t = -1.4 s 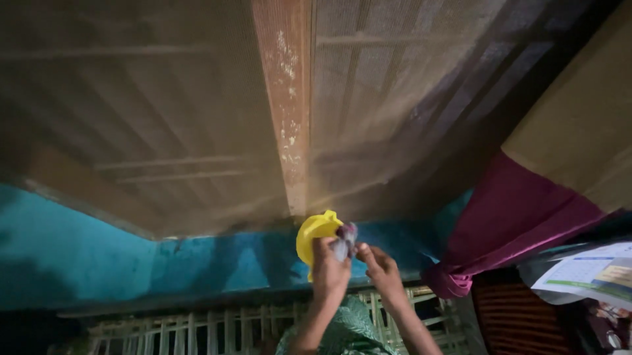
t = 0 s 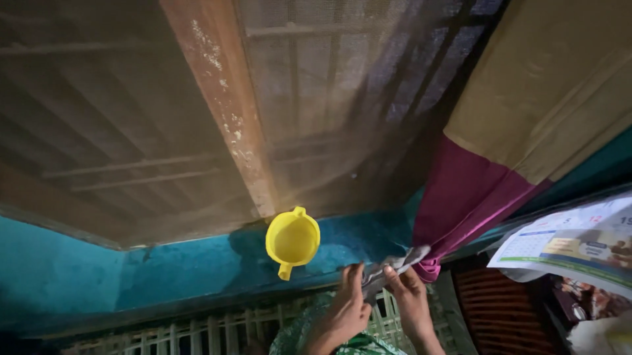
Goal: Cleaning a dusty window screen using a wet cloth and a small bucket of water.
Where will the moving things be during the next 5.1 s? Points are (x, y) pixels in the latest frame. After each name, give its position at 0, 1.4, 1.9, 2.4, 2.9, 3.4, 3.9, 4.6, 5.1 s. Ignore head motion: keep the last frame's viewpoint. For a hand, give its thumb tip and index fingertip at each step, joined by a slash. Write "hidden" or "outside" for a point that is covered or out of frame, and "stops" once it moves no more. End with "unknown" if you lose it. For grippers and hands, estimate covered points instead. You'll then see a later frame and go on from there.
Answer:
grey cloth with pink trim: (387, 270) (389, 302) (372, 313) (322, 319) (320, 309) (319, 298) (259, 298) (291, 48) (285, 1)
left hand: (364, 304)/(362, 265) (341, 300)/(348, 277) (354, 318)/(337, 294) (394, 340)/(383, 324) (368, 323)/(372, 320) (295, 314)/(288, 296) (222, 264)/(219, 262) (282, 82)/(262, 61) (290, 61)/(268, 16)
right hand: (390, 271)/(386, 265) (431, 315)/(412, 300) (419, 287)/(409, 281) (388, 336)/(372, 293) (365, 338)/(356, 322) (360, 287)/(353, 278) (324, 294)/(326, 277) (312, 63)/(337, 23) (292, 22)/outside

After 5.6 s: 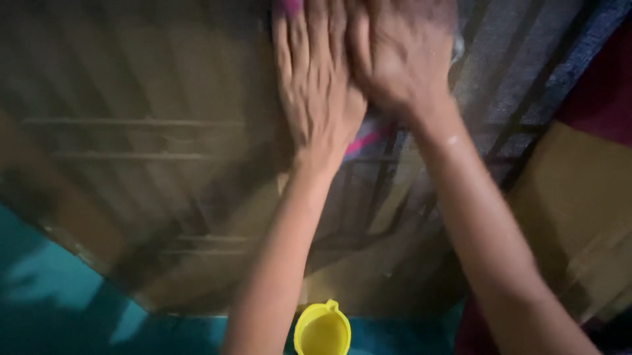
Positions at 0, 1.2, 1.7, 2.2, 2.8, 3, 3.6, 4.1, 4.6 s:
grey cloth with pink trim: (368, 133) (434, 131) (399, 199) (468, 91) (582, 117) (564, 151) (595, 172) (532, 234) (449, 284)
left hand: (351, 58)/outside (428, 57)/outside (395, 225)/(392, 205) (450, 143)/(457, 109) (602, 20)/outside (596, 62)/outside (543, 219)/(553, 203) (494, 274)/(508, 254) (415, 305)/(426, 292)

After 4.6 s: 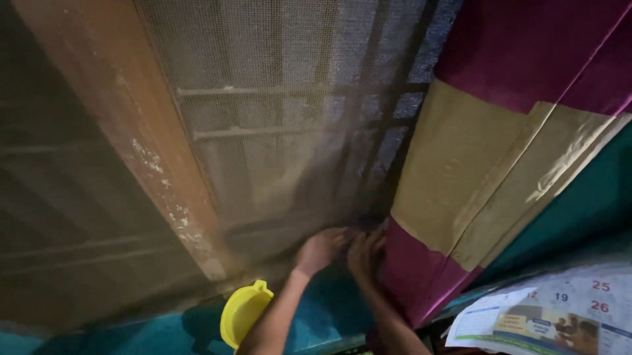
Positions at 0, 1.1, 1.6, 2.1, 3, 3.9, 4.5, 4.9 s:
grey cloth with pink trim: (363, 226) (229, 242) (251, 282) (299, 194) (199, 149) (344, 181) (343, 238) (335, 249)
left hand: (336, 250)/(344, 236) (255, 268)/(230, 252) (274, 325)/(263, 308) (194, 224)/(180, 198) (223, 212)/(196, 185) (349, 212)/(344, 190) (332, 254)/(329, 241) (321, 265)/(320, 261)
right hand: (358, 240)/(366, 231) (224, 253)/(213, 239) (250, 295)/(227, 282) (311, 172)/(334, 142) (206, 158)/(219, 126) (367, 174)/(389, 157) (347, 220)/(368, 206) (329, 251)/(346, 238)

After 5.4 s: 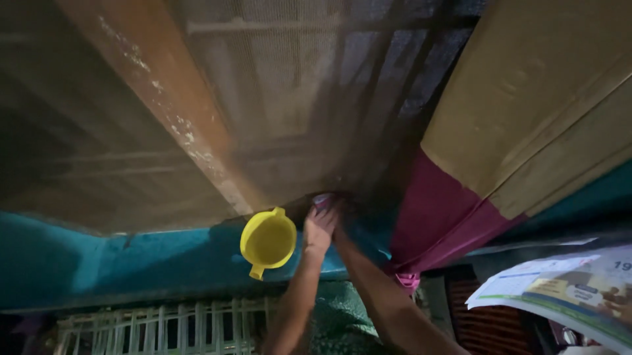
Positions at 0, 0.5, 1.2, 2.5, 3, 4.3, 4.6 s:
grey cloth with pink trim: (328, 202) (328, 149) (294, 216) (236, 242) (248, 249) (366, 219) (387, 211)
small yellow plastic bucket: (269, 240) (269, 240) (258, 255) (186, 276) (177, 272) (161, 253) (161, 253)
left hand: (314, 207)/(322, 200) (308, 189)/(299, 166) (264, 263)/(254, 252) (163, 305)/(174, 311) (165, 302)/(176, 306) (245, 314)/(230, 305) (244, 316)/(237, 311)
right hand: (315, 216)/(319, 204) (320, 154)/(335, 135) (263, 214)/(263, 224) (215, 235)/(225, 242) (244, 242)/(252, 248) (350, 205)/(341, 209) (379, 210)/(383, 204)

